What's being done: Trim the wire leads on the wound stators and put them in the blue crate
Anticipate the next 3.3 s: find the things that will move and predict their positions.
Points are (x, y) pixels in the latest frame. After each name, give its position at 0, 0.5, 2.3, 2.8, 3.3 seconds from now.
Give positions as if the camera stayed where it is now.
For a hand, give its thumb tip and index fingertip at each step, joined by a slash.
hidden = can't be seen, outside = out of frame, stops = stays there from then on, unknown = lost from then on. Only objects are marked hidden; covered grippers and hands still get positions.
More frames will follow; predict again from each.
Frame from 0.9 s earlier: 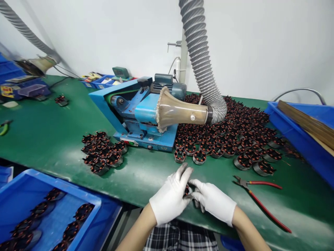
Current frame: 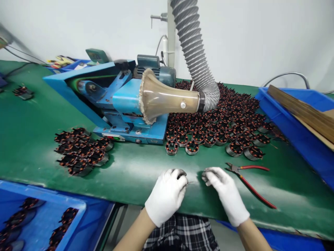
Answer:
black copper-wound stator: (180, 181) (180, 181) (183, 190) (186, 195) (189, 200)
right hand: (204, 173)/(203, 174) (206, 180)/(203, 176) (201, 186)/(194, 188) unknown

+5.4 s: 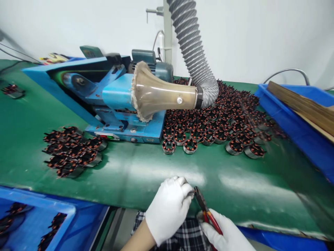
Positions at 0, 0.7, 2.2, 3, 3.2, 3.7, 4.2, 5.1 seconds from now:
red-handled cutting pliers: (207, 213) (209, 210) hidden (260, 172) stops
black copper-wound stator: (185, 191) (167, 183) hidden (223, 148) stops
black copper-wound stator: hidden hidden (125, 188) (189, 191) (186, 190) (184, 191) (186, 190) (192, 190)
left hand: (189, 195)/(192, 196) (164, 185)/(166, 176) (127, 195)/(126, 182) (194, 204)/(191, 175) (194, 209)/(184, 177) (188, 200)/(187, 180) (193, 207)/(188, 180) (197, 195)/(198, 191)
right hand: (201, 221)/(197, 217) (210, 198)/(200, 189) unknown

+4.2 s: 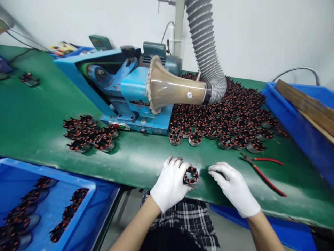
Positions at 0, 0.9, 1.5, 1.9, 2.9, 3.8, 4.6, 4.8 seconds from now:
black copper-wound stator: (190, 176) (196, 175) (196, 173) (196, 174) (200, 186) (199, 182) (192, 179) (191, 179)
left hand: (195, 190)/(192, 167) (200, 180)/(201, 177) (198, 178)/(201, 179) (198, 179)/(201, 178) (194, 186)/(201, 168) (194, 187)/(204, 173) (192, 190)/(198, 173) (192, 191)/(198, 173)
right hand: (209, 173)/(204, 170) (202, 173)/(206, 185) (219, 179)/(218, 169) (206, 180)/(202, 180) (213, 177)/(218, 190) (215, 178)/(215, 189) (210, 180)/(205, 184) (242, 177)/(233, 179)

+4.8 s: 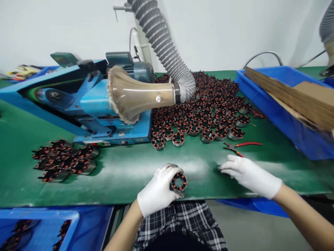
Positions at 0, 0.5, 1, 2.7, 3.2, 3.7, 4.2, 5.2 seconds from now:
red-handled cutting pliers: (239, 149) (242, 158) (210, 202) (244, 153) (245, 155) (246, 156) stops
black copper-wound stator: (178, 182) (187, 178) (187, 178) (198, 139) (200, 137) (202, 135) (204, 132) (204, 132)
black copper-wound stator: hidden hidden hidden hidden hidden (131, 181) (174, 177) (172, 177)
left hand: (181, 194)/(184, 174) (190, 179)/(191, 181) (191, 179)/(192, 183) (210, 169)/(209, 153) unknown
right hand: (226, 167)/(220, 171) (236, 159)/(240, 155) (204, 209)/(202, 209) (236, 150)/(243, 149) unknown

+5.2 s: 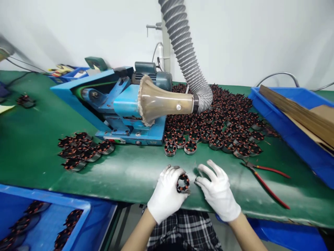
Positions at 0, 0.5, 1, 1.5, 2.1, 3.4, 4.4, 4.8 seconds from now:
black copper-wound stator: (182, 183) (183, 184) (186, 185) (187, 182) (188, 183) (187, 186) (188, 192) (187, 187)
left hand: (186, 191)/(186, 175) (186, 189)/(183, 177) (193, 198)/(190, 165) (190, 187)/(194, 185) (190, 185)/(193, 185) (184, 196)/(190, 183) (184, 196)/(191, 181) (181, 192)/(191, 183)
right hand: (203, 180)/(198, 183) (200, 183)/(191, 185) (193, 191)/(182, 171) (194, 181)/(199, 195) (204, 186)/(202, 176) (198, 186)/(203, 198) (199, 186)/(201, 194) (195, 178)/(193, 189)

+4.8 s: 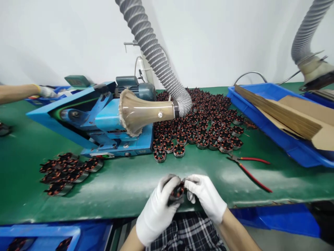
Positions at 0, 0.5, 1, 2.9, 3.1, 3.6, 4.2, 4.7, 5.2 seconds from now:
red-handled cutting pliers: (245, 166) (245, 166) (242, 171) (279, 170) (244, 167) (240, 163) (235, 167) (232, 170) (232, 170)
black copper-wound stator: (177, 190) (172, 188) (179, 183) (174, 175) (195, 154) (193, 145) (191, 146) stops
black copper-wound stator: hidden hidden hidden hidden hidden hidden (75, 177) (166, 185) (169, 188)
left hand: (172, 196)/(180, 185) (175, 198)/(175, 178) (183, 184)/(186, 186) (176, 181)/(177, 174) (195, 185)/(200, 172) (207, 167)/(205, 155) (97, 176)/(91, 167) (161, 200)/(153, 173) (176, 204)/(163, 168)
right hand: (184, 180)/(184, 191) (210, 177)/(204, 183) (229, 168)/(240, 167) (266, 156)/(263, 162) (233, 164)/(241, 167) (233, 162)/(233, 161) (170, 188)/(170, 185) (173, 175)/(173, 167) (170, 178)/(169, 176)

